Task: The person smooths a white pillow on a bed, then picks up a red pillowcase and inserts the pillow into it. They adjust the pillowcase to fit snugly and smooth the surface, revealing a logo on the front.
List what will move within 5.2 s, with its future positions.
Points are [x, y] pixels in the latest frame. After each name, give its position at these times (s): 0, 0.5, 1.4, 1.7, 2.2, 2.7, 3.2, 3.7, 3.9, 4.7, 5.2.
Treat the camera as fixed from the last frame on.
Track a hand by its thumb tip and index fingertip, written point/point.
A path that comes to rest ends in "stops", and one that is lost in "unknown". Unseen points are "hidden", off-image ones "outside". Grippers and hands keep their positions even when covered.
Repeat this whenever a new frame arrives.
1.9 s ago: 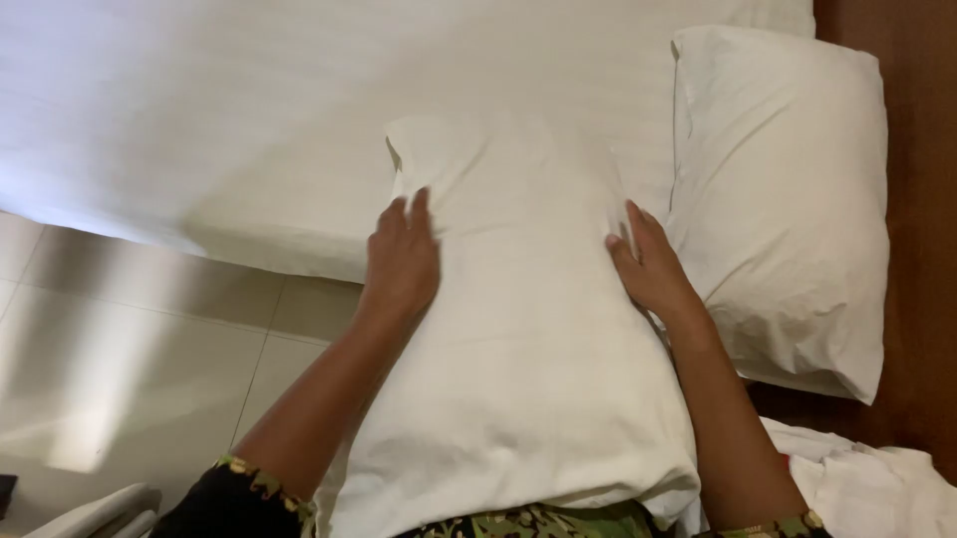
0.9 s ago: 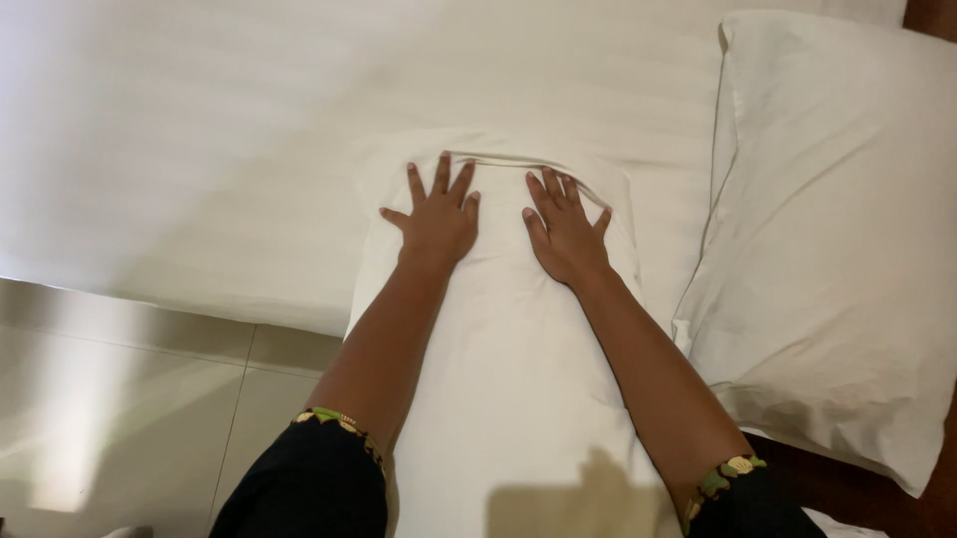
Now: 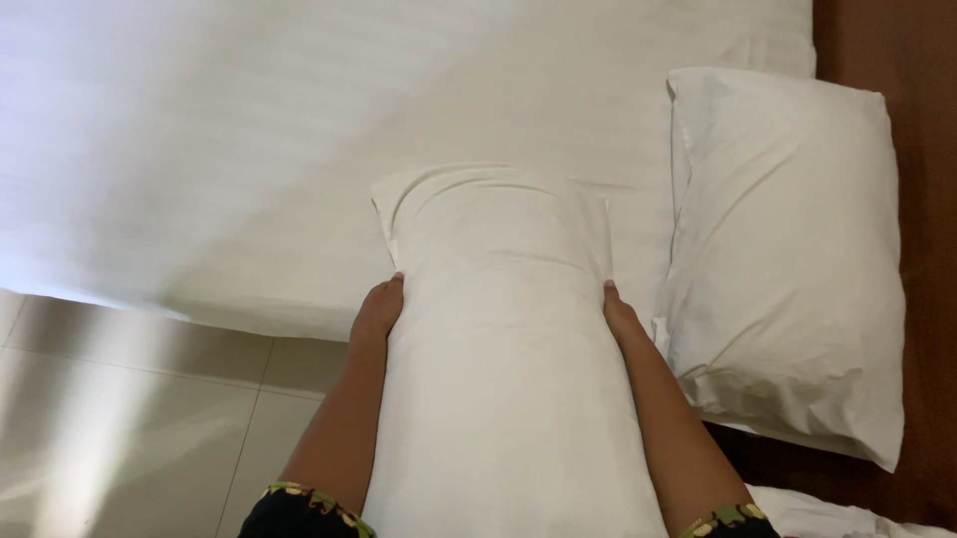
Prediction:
white pillow: [505, 374] [529, 321] [556, 353] [553, 344] [546, 326] [543, 339] stops
left hand: [397, 275]/[395, 281] [399, 218]/[397, 216] [568, 313]/[557, 279] [532, 326]/[521, 293] [504, 319]/[481, 290] [544, 289]/[526, 260] [471, 282]/[432, 277] [432, 276]/[439, 289] [432, 283]/[436, 297] [515, 508]/[509, 501] outside/[508, 490]
right hand: [612, 281]/[615, 301] [661, 245]/[664, 245] [594, 298]/[605, 264] [600, 324]/[605, 295] [624, 330]/[642, 311] [582, 297]/[587, 271] [631, 303]/[659, 294] [671, 311]/[670, 328] [680, 326]/[684, 338] outside/[645, 528] outside/[669, 528]

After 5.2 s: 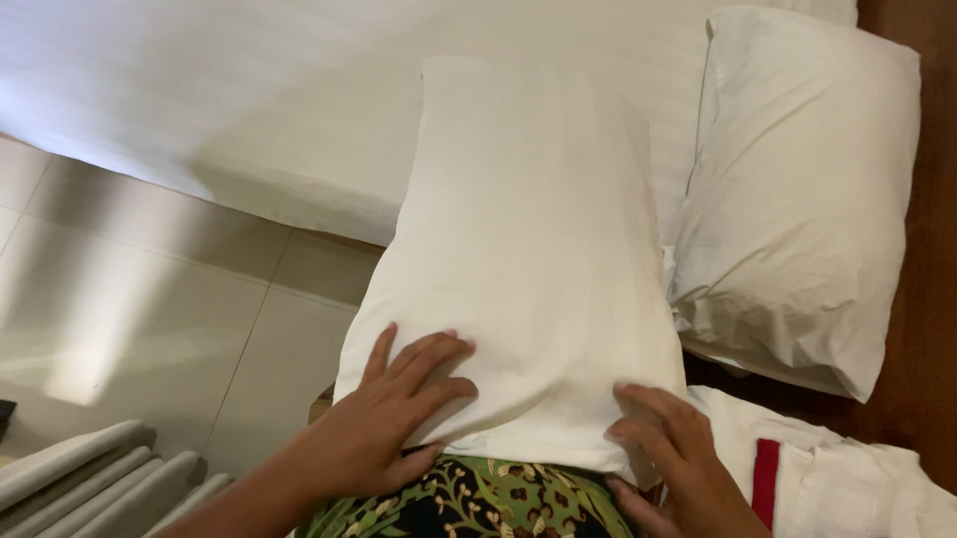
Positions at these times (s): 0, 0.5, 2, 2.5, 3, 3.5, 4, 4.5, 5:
white pillow: [523, 262] [531, 237] [514, 236] [500, 244] [499, 256] [522, 250] [517, 253] stops
left hand: [437, 450]/[468, 399] [397, 314]/[396, 301] [347, 387]/[385, 298] [359, 427]/[370, 344] [304, 450]/[345, 360] [432, 252]/[412, 220] [383, 276]/[379, 299] [527, 258]/[531, 221] [461, 213]/[446, 191]
right hand: [610, 489]/[612, 441] [725, 402]/[725, 370] [662, 423]/[652, 358] [636, 530]/[635, 462] unknown

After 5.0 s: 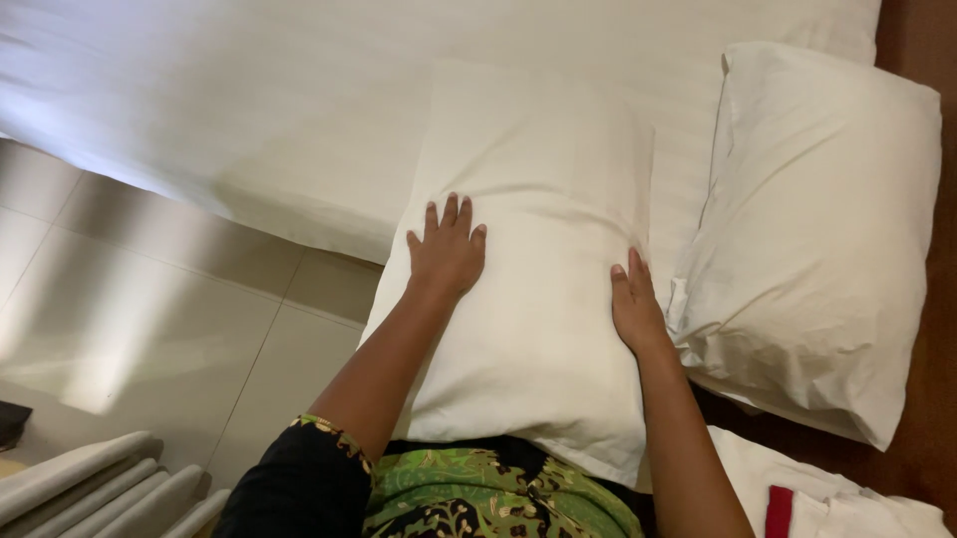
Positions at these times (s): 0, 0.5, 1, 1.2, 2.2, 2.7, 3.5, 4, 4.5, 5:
white pillow: [526, 269] [522, 257] [521, 260] [528, 262] [528, 284] [538, 284] [523, 265] [529, 238] [531, 251] [523, 259]
left hand: [479, 228]/[466, 206] [529, 248]/[531, 217] [478, 243]/[463, 218] [474, 242]/[447, 222] [497, 232]/[473, 209] [471, 233]/[446, 220] [571, 166]/[578, 133] [521, 100]/[502, 81] [491, 123]/[460, 108] [510, 207]/[482, 180]
right hand: [617, 263]/[630, 249] [549, 240]/[567, 211] [601, 264]/[612, 241] [621, 274]/[641, 258] [605, 249]/[624, 232] [637, 262]/[652, 269] [564, 245]/[570, 205] [565, 241]/[569, 203] [568, 245]/[575, 207] [581, 234]/[592, 203]

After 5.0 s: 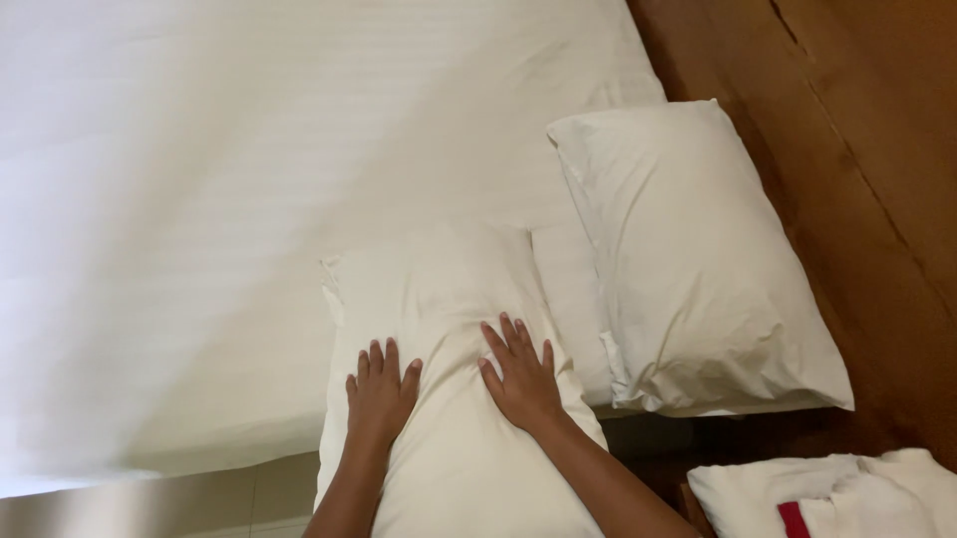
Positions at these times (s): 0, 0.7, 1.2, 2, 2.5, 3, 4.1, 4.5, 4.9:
white pillow: [449, 403] [461, 394] [449, 403] [451, 417] [453, 417] [468, 414] [464, 409] [492, 344] [497, 256]
left hand: [417, 362]/[389, 344] [426, 377]/[394, 358] [424, 382]/[392, 360] [431, 358]/[412, 335] [444, 378]/[442, 337] [384, 377]/[375, 360] [347, 439]/[350, 436] [405, 399]/[388, 388] [463, 330]/[410, 316]
right hand: [485, 361]/[486, 326] [438, 366]/[443, 333] [497, 342]/[525, 318] [462, 365]/[471, 338] [470, 363]/[477, 325] [529, 353]/[545, 336] [559, 389]/[566, 399] [588, 351]/[588, 340] [566, 281]/[593, 276]

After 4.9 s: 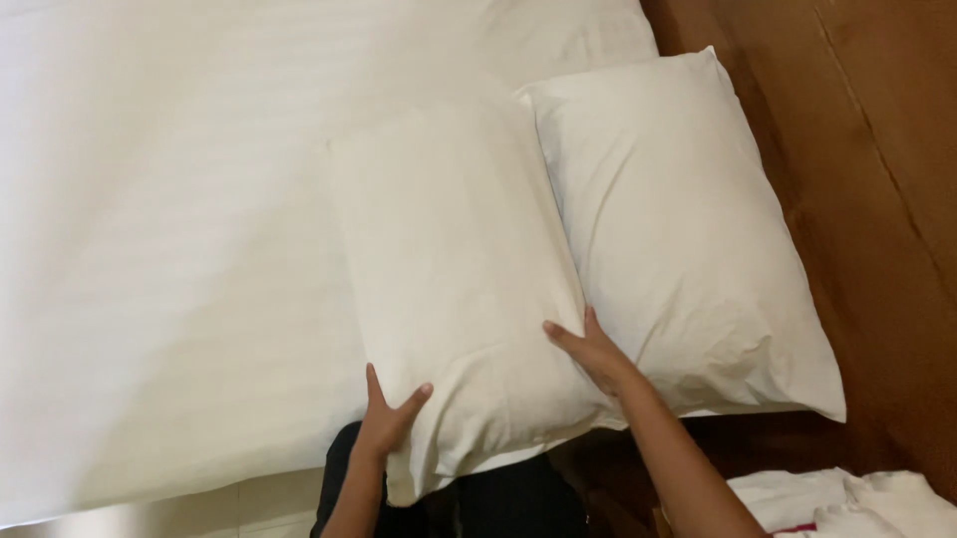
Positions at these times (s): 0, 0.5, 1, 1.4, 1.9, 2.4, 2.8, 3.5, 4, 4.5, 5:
white pillow: [461, 291] [482, 207] outside outside outside [655, 220] [628, 206] [561, 159] hidden hidden hidden
white pillow: [680, 239] [680, 239] [680, 239] [680, 239] [680, 239] [680, 239] [680, 239] [680, 239] [724, 318] outside outside
left hand: [425, 390]/[364, 365] [444, 362]/[414, 332] [476, 1]/outside [469, 177]/[449, 163] [478, 319]/[415, 260] [474, 404]/[423, 341] [467, 402]/[414, 341] [437, 394]/[395, 357] outside outside outside
right hand: [545, 325]/[579, 302] [593, 289]/[603, 250] outside [659, 84]/[683, 43] [644, 159]/[679, 123] [704, 235]/[737, 219] [650, 203]/[675, 199] [746, 517]/[860, 498] [732, 498]/[750, 509] outside outside

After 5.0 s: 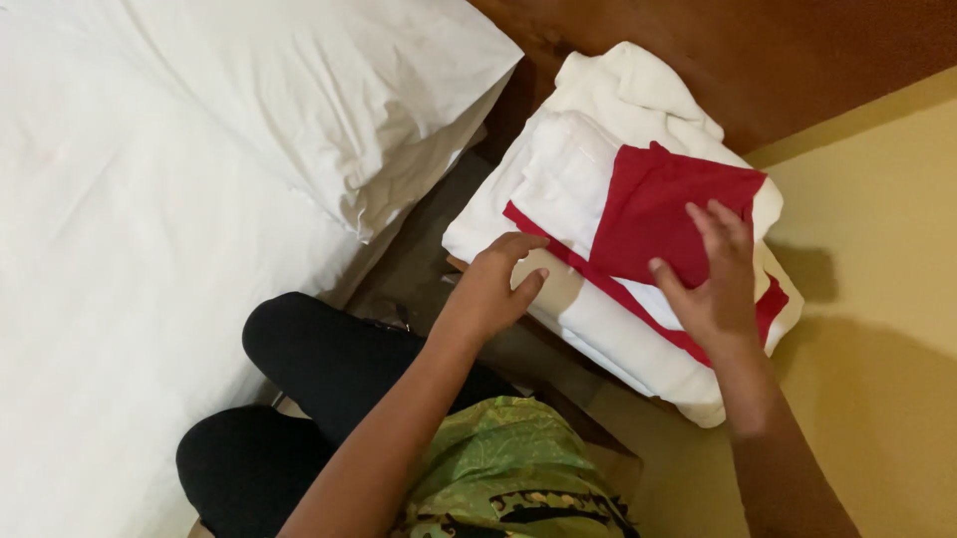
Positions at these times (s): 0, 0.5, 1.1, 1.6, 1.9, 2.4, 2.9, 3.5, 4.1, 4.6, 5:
red pillowcase: [673, 214] [686, 211] [487, 192] [438, 204] [365, 217] [295, 226] [206, 225] [186, 195] [258, 162] [440, 326] [524, 382]
left hand: [539, 274]/[548, 239] [535, 278]/[535, 245] [484, 240]/[467, 214] [403, 255]/[376, 228] [333, 270]/[306, 251] [226, 303]/[209, 286] [88, 285]/[83, 277] [17, 195]/[46, 209] [164, 137]/[141, 123] [431, 301]/[425, 288] [516, 358]/[491, 345]
right hand: [649, 264]/[684, 203] [658, 252]/[654, 205] [477, 316]/[470, 292] [453, 243]/[461, 184] [366, 263]/[373, 220] [258, 302]/[264, 273] [107, 257]/[121, 239] [109, 132]/[105, 90] [261, 136]/[279, 82] [487, 312]/[507, 287] [561, 374]/[585, 360]

